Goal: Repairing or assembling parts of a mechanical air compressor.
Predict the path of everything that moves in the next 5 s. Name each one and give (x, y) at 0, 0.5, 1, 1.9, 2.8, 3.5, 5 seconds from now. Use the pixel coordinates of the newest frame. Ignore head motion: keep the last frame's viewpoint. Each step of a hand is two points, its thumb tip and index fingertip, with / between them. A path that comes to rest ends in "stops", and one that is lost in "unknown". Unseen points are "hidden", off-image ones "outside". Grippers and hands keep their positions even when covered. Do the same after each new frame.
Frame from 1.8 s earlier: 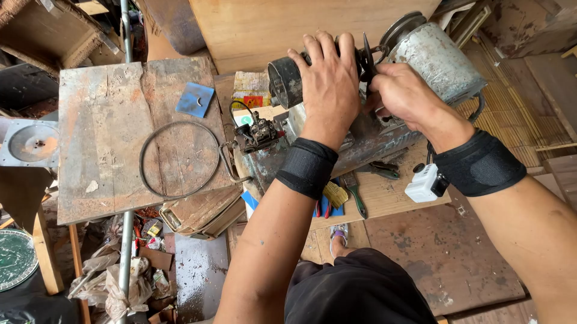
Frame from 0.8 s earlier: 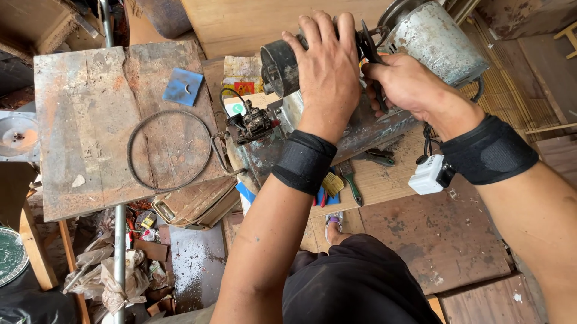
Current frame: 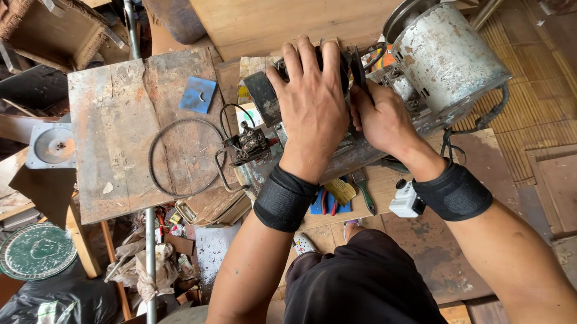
dark metal long-nose pliers: (359, 77) (358, 102) (399, 176) (389, 133) (380, 101) (375, 107) (350, 168)
left hand: (332, 79)/(323, 45) (328, 83)/(322, 52) (326, 85)/(315, 45) (355, 92)/(343, 46) (374, 95)/(353, 37) (387, 109)/(368, 65) (301, 134)/(268, 107)
right hand: (355, 86)/(353, 107) (354, 115)/(354, 131) (395, 185)/(396, 197) (388, 142)/(375, 140) (380, 127)/(366, 99) (386, 120)/(364, 111) (353, 186)/(353, 164)

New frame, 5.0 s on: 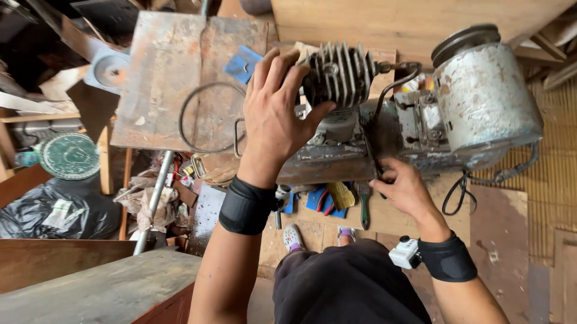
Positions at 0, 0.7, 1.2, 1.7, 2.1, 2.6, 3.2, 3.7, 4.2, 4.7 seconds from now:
dark metal long-nose pliers: (375, 166) (397, 221) (340, 180) (315, 167) (312, 167) (312, 154) (320, 162) (330, 161) (314, 168) (322, 166)
left hand: (331, 106)/(308, 70) (332, 103)/(311, 69) (357, 101)/(341, 69) (300, 115)/(273, 75) (297, 124)/(283, 90) (298, 122)/(283, 89) (297, 123)/(283, 89) (294, 125)/(280, 91) (298, 127)/(286, 95) (298, 126)/(285, 93)
right hand: (372, 183)/(380, 163) (394, 233)/(399, 220) (343, 190)/(333, 186) (317, 179)/(306, 175) (313, 175)/(304, 167) (315, 159)/(302, 160) (322, 168)/(312, 172) (333, 161)/(326, 174) (314, 171)/(305, 178) (319, 170)/(310, 174)

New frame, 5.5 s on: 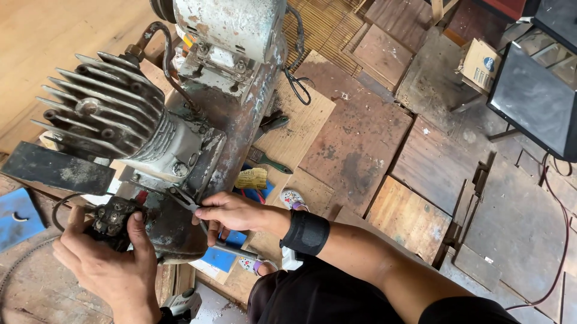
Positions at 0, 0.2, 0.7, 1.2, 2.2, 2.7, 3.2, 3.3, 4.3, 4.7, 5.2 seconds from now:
dark metal long-nose pliers: (195, 208) (189, 209) (194, 208) (186, 209) (193, 192) (189, 206) (192, 204) (191, 199) (189, 209) stops
left hand: (136, 214)/(80, 216) (131, 216)/(77, 220) (123, 220)/(60, 218) (123, 217)/(53, 217) (124, 220)/(58, 221) (122, 220)/(60, 220) (130, 222)/(67, 221) (128, 222)/(61, 222) (173, 219)/(175, 200) (167, 226)/(168, 204) (163, 230)/(168, 204)
right hand: (198, 211)/(196, 225) (194, 213)/(192, 227) (199, 210)/(196, 224) (193, 211)/(195, 228) (197, 190)/(209, 202) (196, 207)/(199, 222) (197, 206)/(201, 218) (197, 198)/(204, 210) (198, 208)/(203, 220) (194, 207)/(204, 217) (197, 214)/(200, 227)

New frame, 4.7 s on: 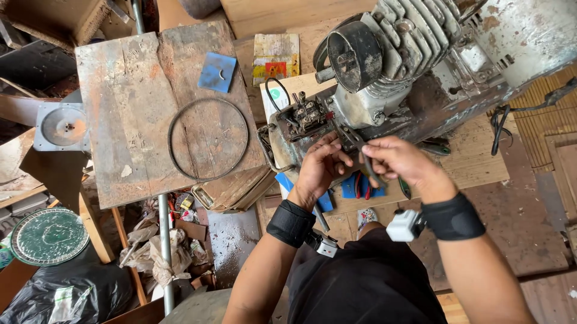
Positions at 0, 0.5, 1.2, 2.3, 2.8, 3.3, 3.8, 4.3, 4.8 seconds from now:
dark metal long-nose pliers: (360, 145) (359, 149) (364, 157) (366, 142) (358, 147) (355, 150) (355, 147) (357, 145) (365, 144)
left hand: (335, 145)/(341, 132) (336, 144)/(346, 131) (339, 147)/(348, 133) (323, 134)/(341, 127) (323, 134)/(343, 128) (322, 132)/(345, 128) (321, 131)/(344, 128) (318, 129)/(340, 127) (322, 132)/(335, 140)
right hand: (365, 148)/(364, 162) (363, 154)/(355, 165) (369, 164)/(361, 171) (372, 147)/(364, 154) (362, 155)/(352, 160) (359, 157)/(350, 159) (359, 155)/(350, 159) (361, 155)/(352, 155) (368, 155)/(361, 156)

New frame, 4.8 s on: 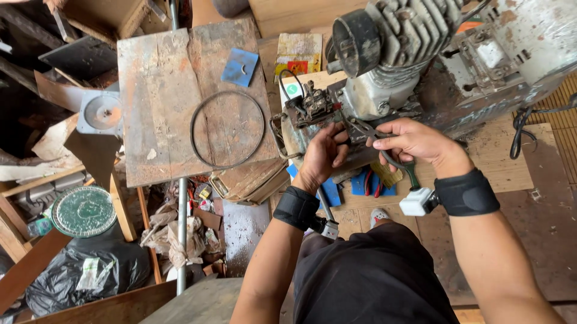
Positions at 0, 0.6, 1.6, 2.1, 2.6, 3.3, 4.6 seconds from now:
left hand: (331, 122)/(344, 130) (338, 126)/(347, 128) (353, 126)/(351, 114) (357, 124)/(355, 113) (363, 125)/(364, 115) (360, 128)/(359, 118) (359, 136)/(357, 126)
right hand: (376, 145)/(370, 146) (376, 162)/(382, 143) (380, 155)/(387, 161) (374, 157)/(385, 160) (362, 160)/(376, 160) (361, 162)/(374, 168) (388, 162)/(400, 161)

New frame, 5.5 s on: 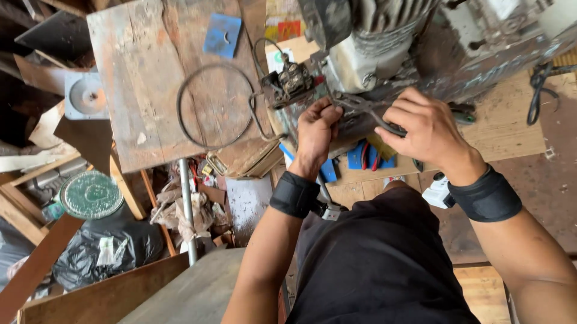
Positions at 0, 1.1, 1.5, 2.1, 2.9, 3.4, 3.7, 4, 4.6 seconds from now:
dark metal long-nose pliers: (367, 106) (365, 97) (351, 108) (367, 98) (355, 105) (371, 98) (358, 104) (369, 101) (357, 104)
left hand: (339, 109)/(340, 102) (340, 102)/(340, 91) (339, 102)/(339, 89) (341, 101)/(338, 87) (343, 99)/(345, 89) stops
right hand: (380, 129)/(389, 124) (376, 122)/(388, 116) (351, 142)/(365, 141) (382, 121)/(390, 115) (358, 141)/(372, 137) (385, 127)/(390, 116) (363, 139)/(375, 136) (384, 129)/(392, 131) (357, 142)/(371, 139)

